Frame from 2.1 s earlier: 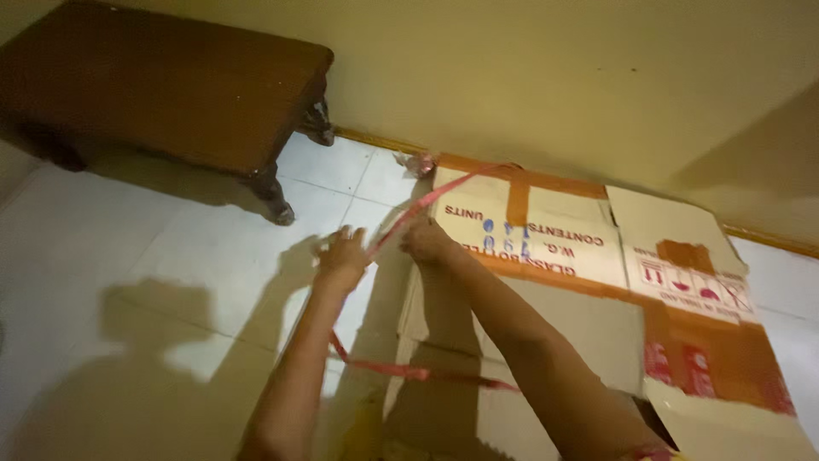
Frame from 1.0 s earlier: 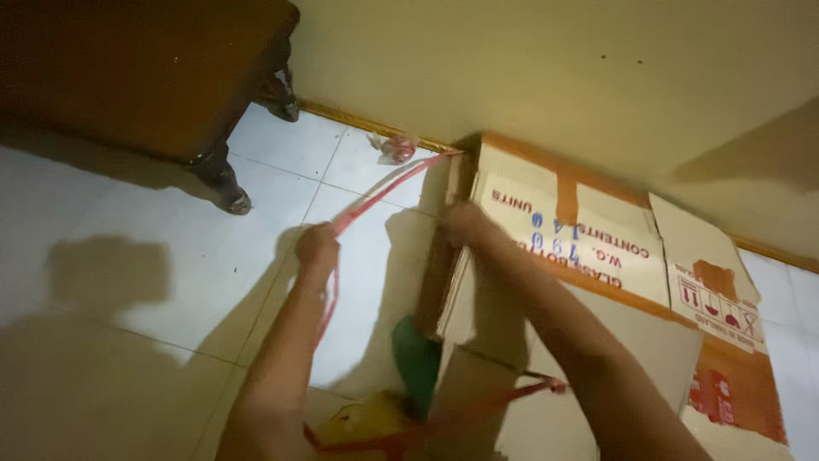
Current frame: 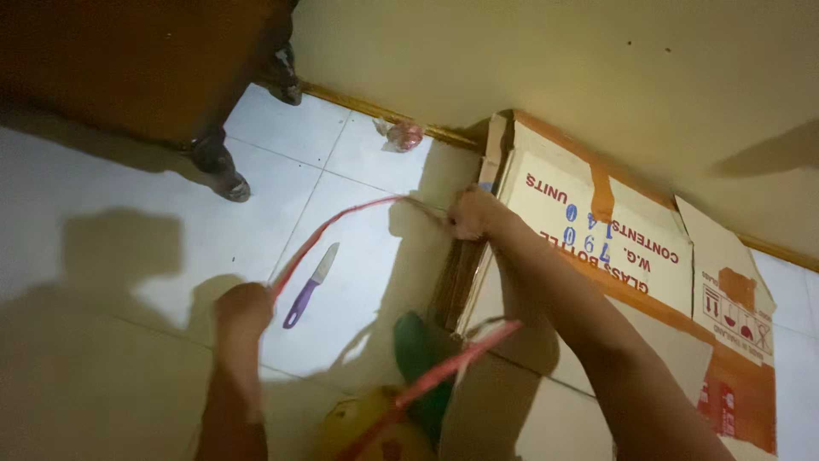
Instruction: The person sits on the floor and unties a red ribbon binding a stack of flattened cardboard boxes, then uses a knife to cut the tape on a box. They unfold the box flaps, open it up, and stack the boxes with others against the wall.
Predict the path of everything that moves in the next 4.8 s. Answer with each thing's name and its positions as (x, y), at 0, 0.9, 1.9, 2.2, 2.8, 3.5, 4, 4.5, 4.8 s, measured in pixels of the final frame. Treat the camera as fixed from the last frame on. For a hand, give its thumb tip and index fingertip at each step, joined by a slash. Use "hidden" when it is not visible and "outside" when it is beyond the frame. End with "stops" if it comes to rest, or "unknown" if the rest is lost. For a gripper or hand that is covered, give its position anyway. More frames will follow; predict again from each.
red plastic ribbon: (288, 271) (273, 235) (272, 431) (328, 362) outside (394, 356) outside (458, 359) (444, 377)
cardboard box with orange tape: (621, 301) (627, 346) stops
stack of flattened cardboard boxes: (480, 218) (468, 235) stops
left hand: (266, 294)/(264, 290) (252, 324)/(225, 268) (144, 322)/(237, 311) (368, 317)/(384, 318) (478, 439)/(482, 436) (401, 290)/(417, 287) (555, 454)/(554, 441) (459, 349)/(459, 346) (461, 358)/(466, 352)
right hand: (450, 230)/(461, 223) (394, 252)/(397, 254) (448, 424)/(450, 405) (514, 393)/(514, 373) outside (592, 428)/(575, 432) outside/(570, 443) (538, 404)/(514, 374) (469, 386)/(465, 354)

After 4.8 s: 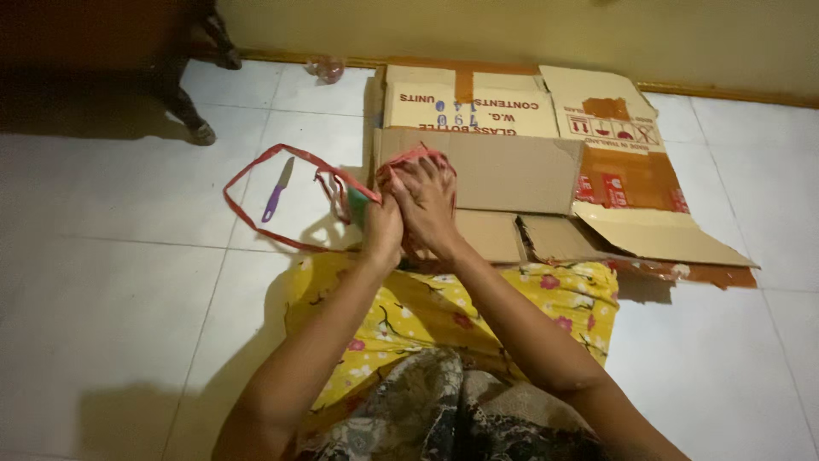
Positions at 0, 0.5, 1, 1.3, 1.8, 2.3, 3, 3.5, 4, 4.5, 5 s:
red plastic ribbon: (377, 186) (317, 164) (310, 167) (261, 157) (259, 173) (200, 103) (268, 130) (276, 147) stops
left hand: (391, 179)/(403, 187) (291, 91)/(306, 109) (319, 185)/(309, 191) (268, 180)/(260, 186) (273, 215)/(264, 200) (211, 149)/(185, 123) (272, 182)/(250, 163) (393, 194)/(379, 180) (383, 209)/(389, 191) (384, 210)/(401, 193) (411, 195)/(413, 196)
right hand: (393, 181)/(390, 170) (350, 230)/(350, 192) (332, 167)/(335, 154) (349, 225)/(348, 195) (344, 252)/(363, 249) (325, 129)/(322, 125) (318, 120)/(339, 95) (490, 167)/(488, 144) (483, 231)/(476, 224) (464, 281)/(461, 253) (478, 275)/(490, 249)

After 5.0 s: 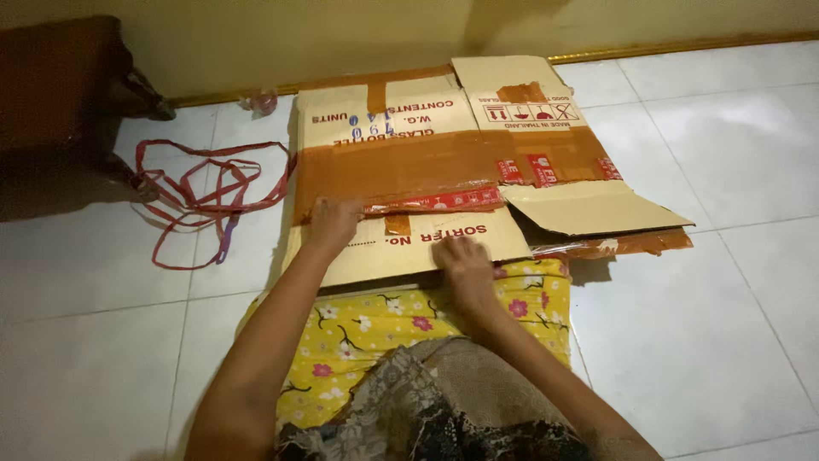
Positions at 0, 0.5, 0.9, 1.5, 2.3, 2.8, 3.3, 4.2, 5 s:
cardboard box with orange tape: (454, 166) (457, 165) (447, 155) (443, 147) (443, 102) (431, 111) (437, 113) (435, 124) (434, 113)
left hand: (352, 212)/(355, 213) (363, 229)/(357, 228) (389, 250)/(404, 199) (366, 201)/(388, 159) (392, 134)/(421, 106) (389, 132)/(409, 117) (367, 151)/(384, 124) (246, 168)/(234, 132) (263, 223)/(261, 200)
right hand: (427, 281)/(433, 252) (447, 270)/(453, 231) (474, 215)/(460, 197) (611, 216)/(611, 175) (587, 203)/(580, 199) (564, 204)/(560, 208) (575, 187)/(595, 154) (623, 137)/(616, 117) (582, 210)/(584, 184)

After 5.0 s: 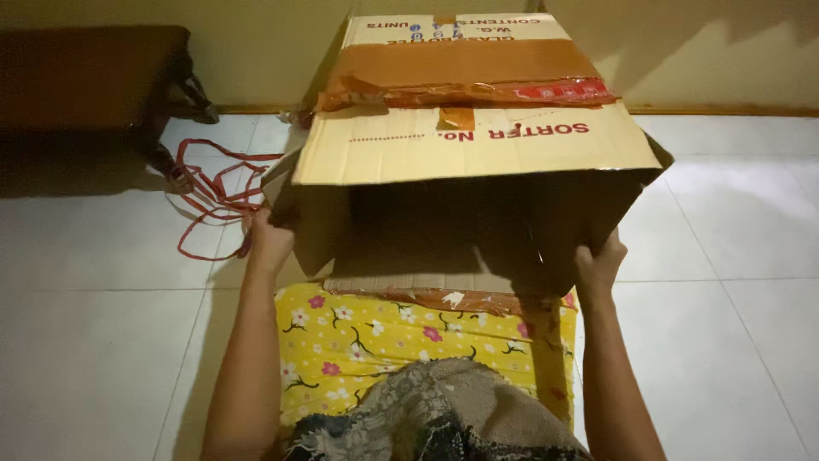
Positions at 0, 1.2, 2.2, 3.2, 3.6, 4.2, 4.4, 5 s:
cardboard box with orange tape: (454, 141) (474, 30) (475, 29) (440, 89) (449, 97) (448, 114) (451, 110) (456, 108)
left hand: (284, 225)/(285, 204) outside outside (222, 19)/(211, 12) (241, 29)/(287, 34) (380, 110)/(349, 62) (389, 124)/(355, 73) (361, 71)/(357, 81)
right hand: (588, 242)/(590, 217) outside (714, 4)/outside (536, 127)/(537, 108) (529, 153)/(542, 115) (510, 136)/(528, 102) (500, 142)/(527, 98) (503, 142)/(519, 99)

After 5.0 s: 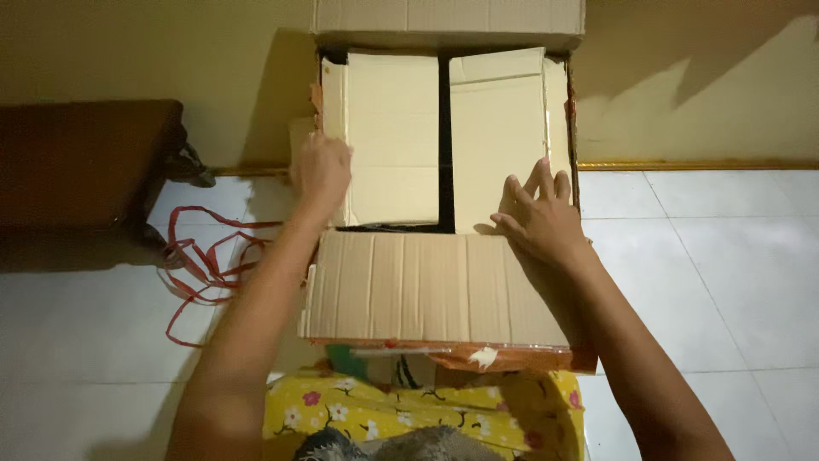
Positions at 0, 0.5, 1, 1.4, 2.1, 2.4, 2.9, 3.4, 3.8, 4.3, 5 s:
cardboard box with orange tape: (445, 186) (447, 196) (452, 201) (458, 193) (441, 206) (444, 197) (440, 170) (432, 141) (437, 151) (445, 172) (440, 215)
left hand: (348, 152)/(344, 159) (338, 66)/(337, 33) (343, 85)/(346, 77) (356, 99)/(349, 74) (307, 146)/(334, 136) (302, 192)/(335, 161) (336, 229)/(336, 205) (339, 183)/(312, 160) (332, 194)/(329, 174) (338, 264)/(345, 261) (320, 284)/(328, 282)
right hand: (495, 221)/(509, 176) (495, 241)/(511, 211) (529, 254)/(548, 176) (561, 191)/(599, 137) (612, 144)/(594, 138) (550, 154)/(569, 119) (549, 146)/(559, 117) (557, 155)/(555, 164) (576, 183)/(566, 181) (542, 261)/(535, 258) (515, 281)/(512, 275)

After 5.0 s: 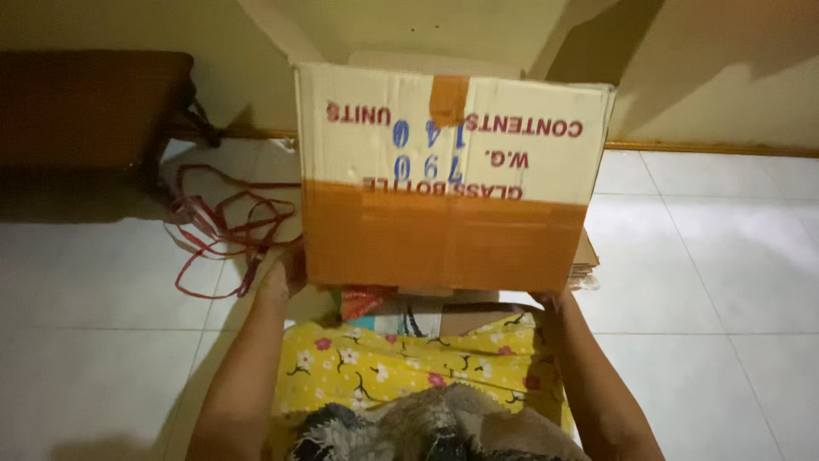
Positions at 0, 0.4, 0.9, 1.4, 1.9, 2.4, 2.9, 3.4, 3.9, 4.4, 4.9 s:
cardboard box with orange tape: (448, 177) (465, 134) (467, 145) (462, 162) (462, 162) (475, 172) (465, 188) (459, 181) (464, 184) stops
left hand: (333, 234)/(339, 233) (361, 203)/(366, 203) (354, 179)/(359, 179) (273, 163)/(267, 153) (320, 89)/(297, 50) (367, 131)/(349, 132) (346, 264)/(339, 256) (340, 113)/(333, 59) (382, 151)/(392, 133) (317, 207)/(337, 188) (344, 184)/(325, 157)
right hand: (516, 245)/(513, 241) (559, 223)/(554, 220) (613, 205)/(599, 195) (610, 197)/(607, 202) (597, 218)/(593, 216) (700, 224)/(670, 159) (557, 212)/(586, 179) (545, 230)/(572, 190) (541, 228)/(564, 198) (618, 202)/(594, 190) (645, 194)/(616, 181)

